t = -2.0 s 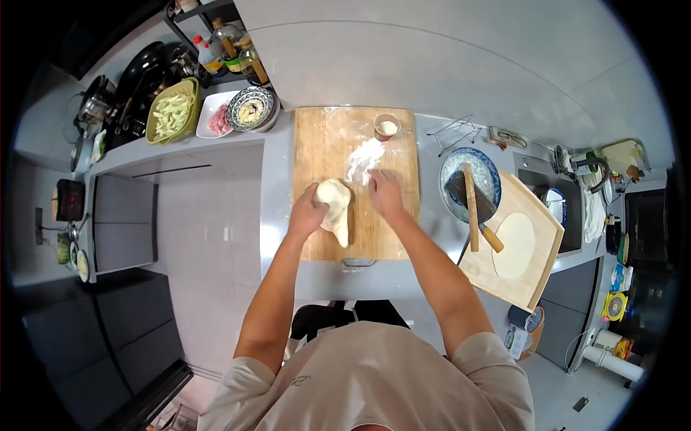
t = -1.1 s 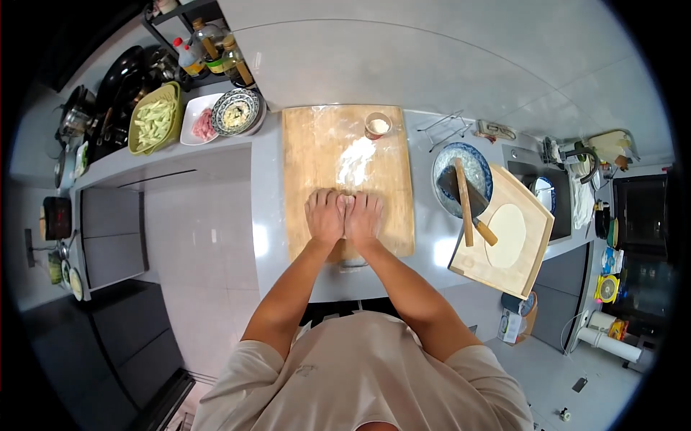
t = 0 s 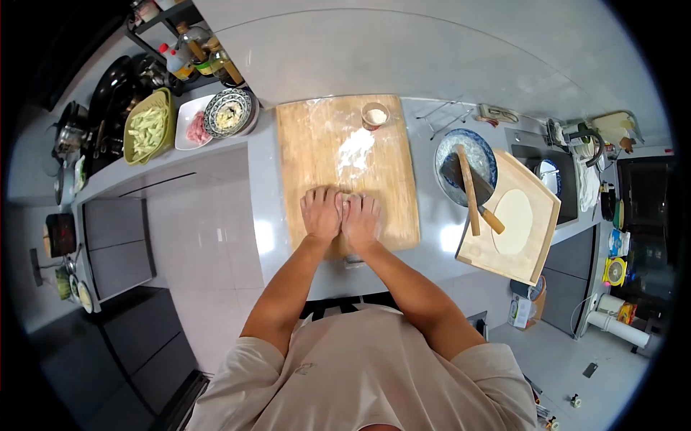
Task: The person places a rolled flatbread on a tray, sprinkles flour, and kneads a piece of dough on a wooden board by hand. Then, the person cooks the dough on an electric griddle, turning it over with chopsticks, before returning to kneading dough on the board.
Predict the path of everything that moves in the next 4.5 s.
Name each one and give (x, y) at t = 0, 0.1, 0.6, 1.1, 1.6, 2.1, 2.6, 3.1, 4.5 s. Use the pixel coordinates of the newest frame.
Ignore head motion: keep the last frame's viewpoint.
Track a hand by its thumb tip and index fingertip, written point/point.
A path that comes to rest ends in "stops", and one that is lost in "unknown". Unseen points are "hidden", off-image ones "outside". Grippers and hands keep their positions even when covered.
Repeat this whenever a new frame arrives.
lump of white dough: (341, 213) (341, 210) (342, 195) (343, 209) (344, 182) (344, 218) (343, 191) (348, 190) (352, 200)
left hand: (339, 194)/(336, 191) (340, 180)/(334, 179) (339, 161)/(335, 166) (341, 187)/(336, 185) (344, 142)/(339, 143) (341, 200)/(337, 195) (342, 155)/(336, 157) (338, 187)/(323, 188) (346, 158)/(343, 160)
right hand: (345, 203)/(351, 200) (345, 189)/(351, 188) (345, 161)/(350, 162) (348, 195)/(353, 193) (350, 150)/(355, 152) (348, 204)/(354, 200) (349, 165)/(355, 166) (375, 177)/(385, 170) (357, 161)/(362, 162)

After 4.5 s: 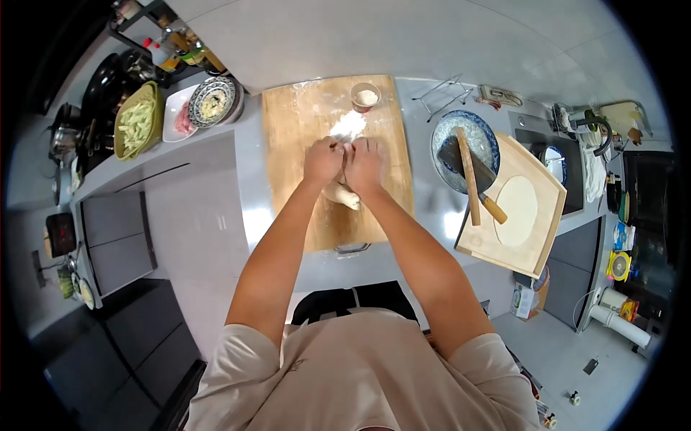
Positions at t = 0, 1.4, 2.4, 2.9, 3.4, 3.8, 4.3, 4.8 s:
lump of white dough: (342, 187) (345, 207) (352, 170) (339, 198) (343, 201) (349, 178) (351, 217) (349, 182)
left hand: (335, 142)/(333, 145) (340, 172)/(338, 170) (350, 157)/(339, 143) (335, 212)/(334, 219) (340, 172)/(336, 171) (341, 138)/(336, 144) (349, 197)/(345, 193) (345, 135)/(341, 138)
right hand: (346, 145)/(352, 147) (348, 179)/(353, 181) (381, 139)/(384, 138) (348, 188)/(352, 185) (349, 181)/(355, 175) (350, 140)/(358, 140) (354, 202)/(359, 197) (357, 144)/(364, 147)

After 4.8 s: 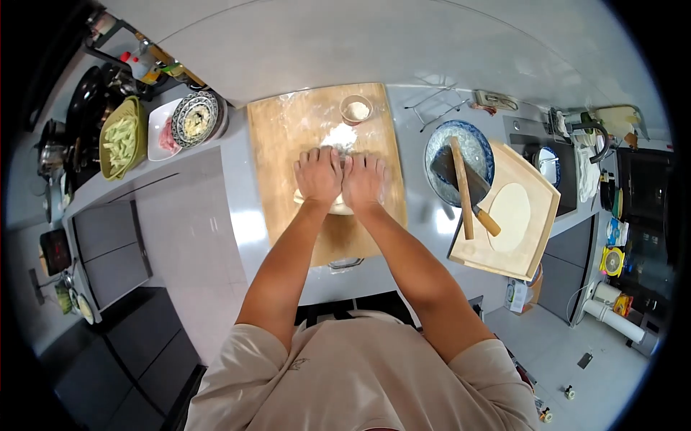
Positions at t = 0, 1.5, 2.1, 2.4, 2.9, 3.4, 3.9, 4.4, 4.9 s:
lump of white dough: (340, 200) (342, 175) (342, 216) (339, 197) (341, 181) (341, 206) (342, 178) (340, 212) (338, 198)
left hand: (335, 153)/(331, 154) (330, 135)/(323, 137) (329, 199)/(324, 194) (322, 164)/(315, 164) (327, 151)/(321, 154) (342, 187)/(336, 182) (339, 130)/(331, 131) (338, 195)/(331, 192) (334, 160)/(327, 160)
right hand: (347, 161)/(355, 163) (355, 142)/(362, 144) (351, 202)/(359, 198) (355, 169)/(365, 168) (352, 147)/(358, 148) (349, 192)/(354, 187) (353, 136)/(360, 140) (346, 195)/(351, 195) (345, 163)/(353, 167)

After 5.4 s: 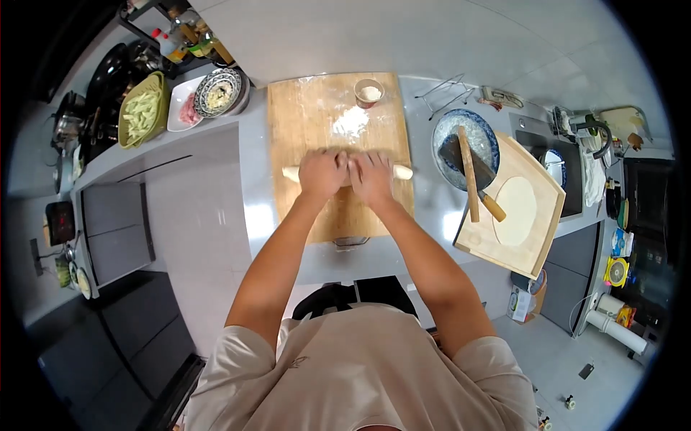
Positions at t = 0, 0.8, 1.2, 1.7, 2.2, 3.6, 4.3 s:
lump of white dough: (347, 173) (349, 202) (351, 205) (351, 183) (347, 193) (335, 213) (350, 189)
left hand: (344, 155)/(337, 158) (338, 202)/(333, 208) (341, 169)/(341, 163) (347, 133)/(342, 134) (343, 146)/(342, 153) (332, 234)/(329, 212) (348, 151)/(343, 149)
right hand: (351, 162)/(353, 164) (352, 174)/(362, 168) (352, 213)/(349, 208) (362, 134)/(366, 138) (362, 164)/(359, 168) (351, 150)/(341, 135) (356, 162)/(363, 152)

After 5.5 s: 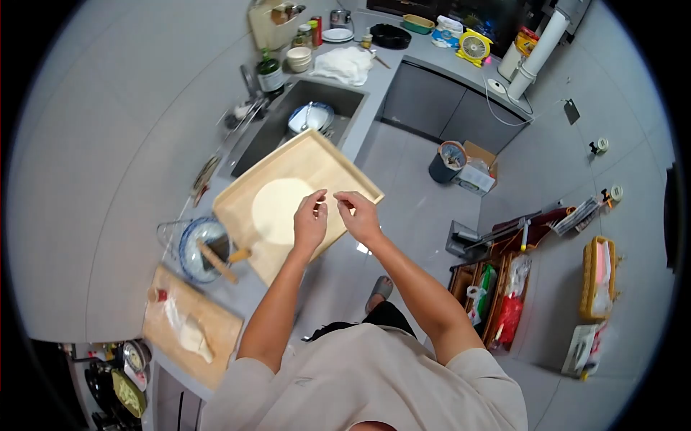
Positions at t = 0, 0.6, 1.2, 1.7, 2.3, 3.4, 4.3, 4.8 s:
pair of wooden chopsticks: (377, 58) (377, 58) (377, 58) (373, 54) (375, 40) (412, 19) (412, 7) (410, 8)
black electric griddle lid: (390, 34) (390, 34) (390, 34) (390, 34) (390, 34) (391, 32) (391, 13) (388, 11)
left hand: (323, 205)/(324, 191) (419, 106)/(417, 98) (398, 66)/(396, 65) (385, 62)/(381, 62) (378, 40)/(379, 42) (400, 36)/(398, 31) outside outside
right hand: (340, 203)/(336, 196) (429, 105)/(427, 102) (411, 61)/(409, 60) (379, 61)/(382, 63) (386, 44)/(386, 49) (414, 18)/(413, 20) (426, 7)/(423, 9) (420, 6)/(417, 8)

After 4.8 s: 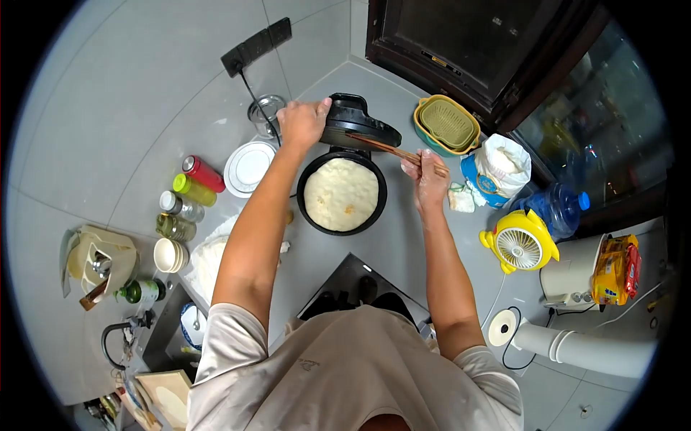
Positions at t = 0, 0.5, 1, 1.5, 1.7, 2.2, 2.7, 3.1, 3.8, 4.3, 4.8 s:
pair of wooden chopsticks: (395, 152) (392, 122) (393, 116) (394, 180) (395, 195) (393, 196) (402, 192) (379, 183) (323, 229) (349, 226) (374, 222)
black electric griddle lid: (354, 126) (353, 109) (357, 102) stops
left hand: (328, 102)/(319, 107) (312, 77)/(323, 80) (309, 91)/(311, 81) (326, 185)/(332, 174) (325, 201)/(333, 191) (333, 191)/(346, 179) (361, 173)/(374, 171) (328, 165)/(339, 148) (301, 234)/(299, 215) (314, 227)/(318, 216) (319, 220)/(320, 219)
right hand: (427, 151)/(418, 151) (419, 124)/(411, 125) (415, 116)/(408, 118) (413, 175)/(410, 180) (412, 192)/(409, 196) (413, 200)/(409, 203) (416, 200)/(411, 201) (395, 182)/(391, 179) (336, 253)/(324, 243) (360, 239)/(363, 234) (378, 230)/(378, 227)

